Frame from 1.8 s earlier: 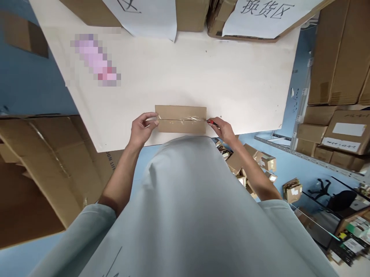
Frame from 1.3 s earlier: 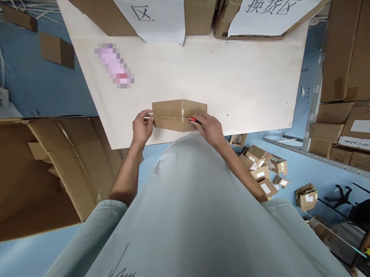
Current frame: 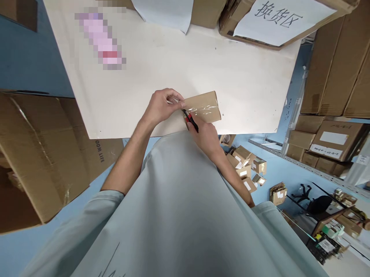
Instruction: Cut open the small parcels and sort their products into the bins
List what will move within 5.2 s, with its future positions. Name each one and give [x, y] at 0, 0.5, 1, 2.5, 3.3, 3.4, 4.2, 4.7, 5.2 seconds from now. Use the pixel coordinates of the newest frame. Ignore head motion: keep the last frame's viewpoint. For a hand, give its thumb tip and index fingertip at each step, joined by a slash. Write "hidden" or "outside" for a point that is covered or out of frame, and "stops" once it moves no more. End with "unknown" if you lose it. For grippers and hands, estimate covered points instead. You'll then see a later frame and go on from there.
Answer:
small brown cardboard parcel: [198, 109] [198, 111] [197, 112] [199, 110] [188, 115] [183, 115] [198, 116] stops
red and black utility knife: [191, 120] [190, 124] [190, 131] [220, 117] [223, 122] [221, 118] [224, 124] [196, 120] [191, 118]
left hand: [185, 105]/[181, 101] [184, 106]/[181, 102] [184, 106]/[181, 103] [212, 113]/[216, 107] [190, 119]/[193, 111] [181, 121]/[184, 112] [181, 118]/[180, 110] [183, 117]/[183, 112] [184, 117]/[184, 111]
right hand: [189, 122]/[188, 111] [185, 124]/[186, 118] [192, 138]/[191, 131] [218, 120]/[221, 112] [221, 125]/[219, 119] [218, 120]/[215, 119] [222, 122]/[220, 124] [197, 122]/[195, 117] [194, 120]/[194, 118]

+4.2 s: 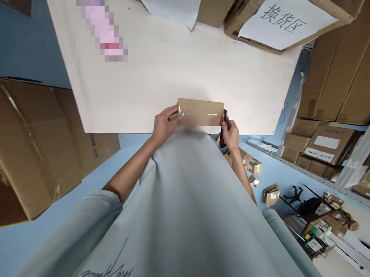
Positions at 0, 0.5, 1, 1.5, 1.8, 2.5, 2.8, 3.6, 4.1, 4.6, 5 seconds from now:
small brown cardboard parcel: [200, 114] [203, 115] [203, 114] [203, 113] [203, 114] [207, 118] [207, 118] [208, 118] [187, 115] [196, 112] [203, 113]
red and black utility knife: [225, 123] [198, 117] [194, 116] [193, 115] [192, 115] [210, 120] [223, 122] [236, 125] [213, 120] [203, 114] [201, 125]
left hand: [183, 115]/[183, 107] [186, 115]/[186, 109] [186, 115]/[186, 108] [187, 115]/[186, 109] [187, 115]/[185, 108] [189, 118]/[193, 113] [189, 117]/[192, 112] [190, 117]/[192, 112] [161, 112]/[163, 104] [184, 120]/[183, 112] [190, 106]/[187, 100]
right hand: [223, 121]/[222, 123] [200, 120]/[197, 115] [196, 118]/[196, 116] [197, 118]/[195, 114] [200, 119]/[194, 114] [220, 125]/[212, 120] [232, 129]/[224, 122] [235, 125]/[231, 122] [213, 122]/[206, 116] [205, 116]/[199, 110] [200, 128]/[198, 120]

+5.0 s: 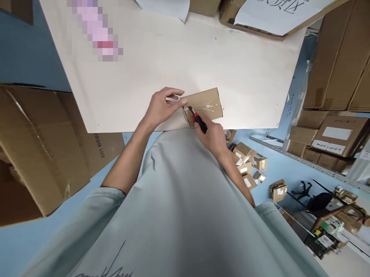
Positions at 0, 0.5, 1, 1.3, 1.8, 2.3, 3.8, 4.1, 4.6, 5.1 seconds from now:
red and black utility knife: [198, 119] [192, 119] [192, 128] [225, 121] [228, 119] [224, 117] [221, 117] [221, 119] [222, 115] [223, 113]
left hand: [185, 100]/[183, 94] [190, 101]/[185, 98] [188, 102]/[185, 98] [194, 104]/[193, 94] [218, 118]/[220, 106] [215, 119]/[222, 110] [214, 119]/[219, 109] [213, 118]/[216, 111] [215, 116]/[212, 111] [219, 120]/[212, 115]
right hand: [196, 122]/[195, 114] [192, 123]/[192, 118] [195, 141]/[195, 135] [223, 123]/[220, 118] [227, 120]/[223, 117] [224, 118]/[219, 117] [223, 119]/[220, 111] [223, 121]/[219, 113] [225, 119]/[219, 111] [227, 120]/[222, 111]

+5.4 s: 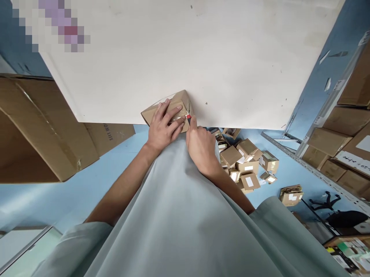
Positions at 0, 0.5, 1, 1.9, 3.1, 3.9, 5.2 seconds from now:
small brown cardboard parcel: [168, 112] [170, 113] [171, 113] [168, 110] [168, 109] [170, 112] [151, 91]
red and black utility knife: [189, 120] [193, 127] [195, 134] [191, 124] [193, 123] [204, 127] [217, 109]
left hand: [183, 124]/[184, 119] [186, 131]/[187, 124] [183, 126]/[188, 120] [182, 123]/[184, 115] [183, 120]/[187, 114] [183, 122]/[187, 115] [118, 95]/[126, 85]
right hand: [191, 129]/[192, 117] [193, 137]/[196, 124] [194, 142]/[199, 131] [191, 134]/[195, 123] [189, 127]/[195, 115] [200, 129]/[209, 119] [179, 95]/[182, 102]

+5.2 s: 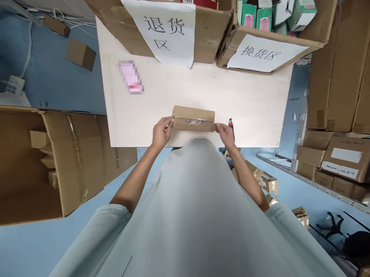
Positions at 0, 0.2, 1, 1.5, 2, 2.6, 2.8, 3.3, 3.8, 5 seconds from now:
flat yellow packet with green label: hidden hidden hidden hidden hidden [207, 121] [207, 121] [206, 120] [205, 113] [200, 115]
translucent white plastic bag: [195, 122] [195, 122] [195, 122] [195, 122] [195, 122] [195, 122] [196, 116] [193, 116] [196, 112] [196, 113]
left hand: [174, 122]/[175, 117] [176, 120]/[176, 117] [179, 131]/[174, 122] [180, 122]/[178, 117] [186, 125]/[186, 126] [178, 124]/[181, 120] [195, 127]/[198, 118] [195, 127]/[195, 129] [190, 116]/[194, 117] [192, 120]/[196, 121]
right hand: [215, 121]/[211, 126] [214, 122]/[211, 125] [212, 106]/[212, 112] [215, 113]/[216, 115] [202, 126]/[202, 128] [212, 130]/[210, 126] [211, 130]/[208, 126] [211, 131]/[207, 127] [212, 129]/[207, 125] [206, 124]/[206, 116]

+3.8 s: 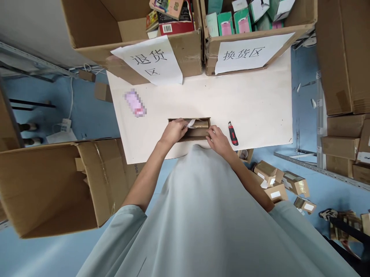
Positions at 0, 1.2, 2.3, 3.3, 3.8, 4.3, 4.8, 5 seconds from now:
small brown cardboard parcel: [190, 130] [190, 127] [187, 137] stops
flat yellow packet with green label: [197, 124] [193, 125] [186, 118] [210, 114] [184, 131] [184, 108] [170, 83] [174, 89]
translucent white plastic bag: [188, 124] [189, 125] [174, 134] [183, 130] [170, 139] [149, 160] stops
left hand: [185, 128]/[190, 128] [188, 131]/[194, 131] [168, 125]/[168, 124] [178, 127]/[186, 124] [172, 131]/[173, 116] [174, 128]/[182, 126] [170, 115]/[177, 113] [177, 116]/[180, 107]
right hand: [208, 136]/[204, 133] [202, 132]/[201, 125] [204, 125]/[211, 104] [247, 105]/[246, 101] [192, 124]/[191, 126] [207, 67]/[209, 67] [201, 84]/[199, 67] [172, 106]/[179, 90]

